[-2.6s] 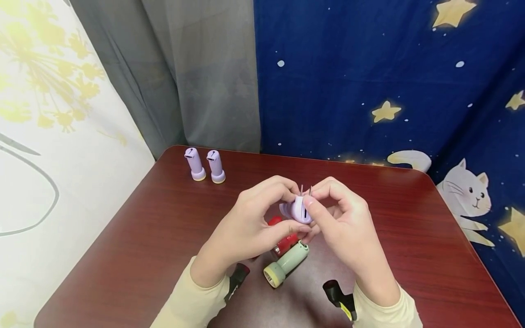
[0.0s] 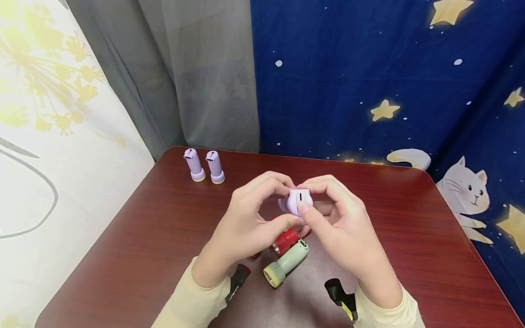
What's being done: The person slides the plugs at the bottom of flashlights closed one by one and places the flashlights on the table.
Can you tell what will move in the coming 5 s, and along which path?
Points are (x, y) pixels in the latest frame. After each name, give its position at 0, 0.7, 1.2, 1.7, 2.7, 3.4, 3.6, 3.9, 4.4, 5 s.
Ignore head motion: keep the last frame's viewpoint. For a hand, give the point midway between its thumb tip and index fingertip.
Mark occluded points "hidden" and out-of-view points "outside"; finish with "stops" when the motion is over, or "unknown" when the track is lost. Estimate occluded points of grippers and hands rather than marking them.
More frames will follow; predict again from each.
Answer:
purple flashlight: (296, 202) (286, 203) (282, 203) (288, 203) (293, 219) (274, 191) (267, 176) (249, 170) (247, 173) (244, 173)
pale green flashlight: (287, 263) (287, 263) (287, 263) (287, 263) (287, 263) (287, 263) (287, 263) (286, 266) (284, 270) (288, 277)
left hand: (293, 211) (290, 206) (292, 198) (295, 197) (296, 200) (273, 171) (261, 160) (245, 155) (242, 160) (240, 160)
right hand: (293, 202) (287, 200) (288, 195) (293, 196) (299, 196) (291, 209) (280, 240) (282, 259) (282, 273) (289, 278)

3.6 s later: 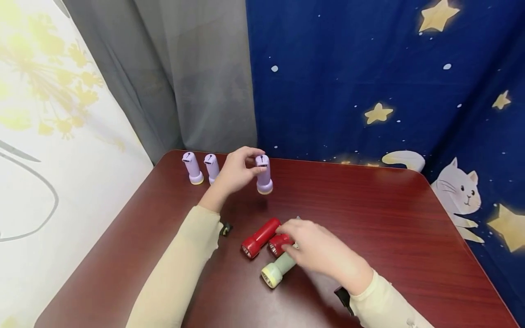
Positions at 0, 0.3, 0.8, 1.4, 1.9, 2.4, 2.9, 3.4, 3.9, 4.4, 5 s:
purple flashlight: (263, 175) (246, 170) (245, 174) (241, 173) (241, 175) (235, 175) stops
pale green flashlight: (283, 264) (283, 265) (281, 269) (285, 276) (290, 282) (293, 270) (302, 224) (312, 199) (279, 212) (278, 231) (286, 212)
left hand: (259, 162) (243, 157) (240, 162) (238, 163) (238, 160) (259, 176) (284, 210) (286, 206) (265, 196) (275, 200) (294, 215)
right hand: (277, 240) (279, 259) (279, 272) (287, 278) (289, 282) (290, 277) (296, 225) (324, 199) (284, 221) (279, 233) (287, 218)

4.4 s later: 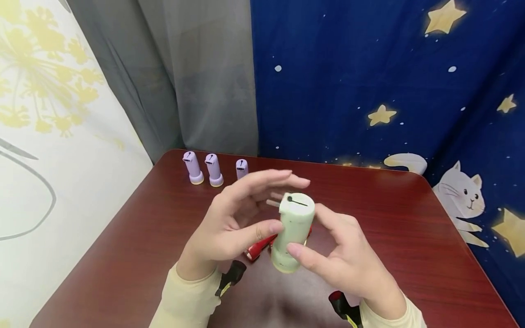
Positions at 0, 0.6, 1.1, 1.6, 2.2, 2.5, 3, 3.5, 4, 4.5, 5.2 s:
pale green flashlight: (292, 231) (301, 213) (298, 207) (300, 210) stops
left hand: (284, 200) (302, 216) (297, 212) (297, 213) (290, 214) (291, 214) (291, 215) (290, 216) (288, 214) stops
right hand: (285, 234) (294, 219) (302, 211) (305, 208) (303, 206) (304, 207) (303, 206) (300, 208) (299, 208) stops

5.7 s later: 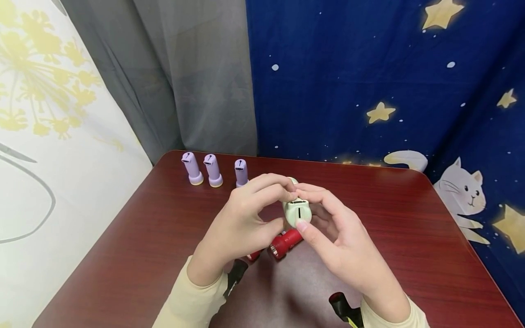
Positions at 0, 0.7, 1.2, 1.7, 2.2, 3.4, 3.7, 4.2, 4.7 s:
pale green flashlight: (296, 208) (298, 215) (303, 223) (299, 222) (299, 222) (272, 177) stops
left hand: (285, 209) (298, 212) (300, 215) (295, 214) (300, 206) (271, 164) (273, 167) (273, 166) (266, 188)
right hand: (290, 209) (294, 210) (299, 214) (293, 210) (294, 203) (299, 238) (301, 234) (300, 226) (299, 228)

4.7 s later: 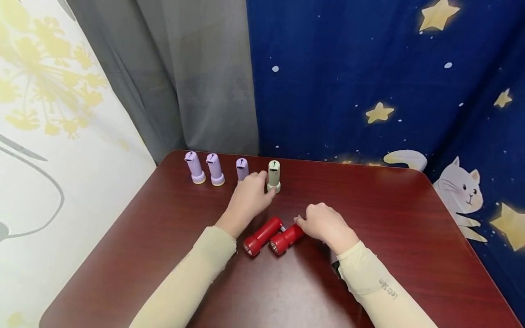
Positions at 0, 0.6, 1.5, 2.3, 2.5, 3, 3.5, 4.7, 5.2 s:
red flashlight: (290, 237) (288, 237) (292, 237) (290, 214) (290, 202) (274, 191) (257, 178) (262, 174) (264, 179)
left hand: (266, 186) (272, 214) (279, 216) (291, 203) (300, 195) (299, 189) (295, 191) (290, 196) (290, 198)
right hand: (299, 225) (297, 228) (300, 222) (300, 196) (302, 188) (295, 185) (292, 192) (296, 190) (299, 190)

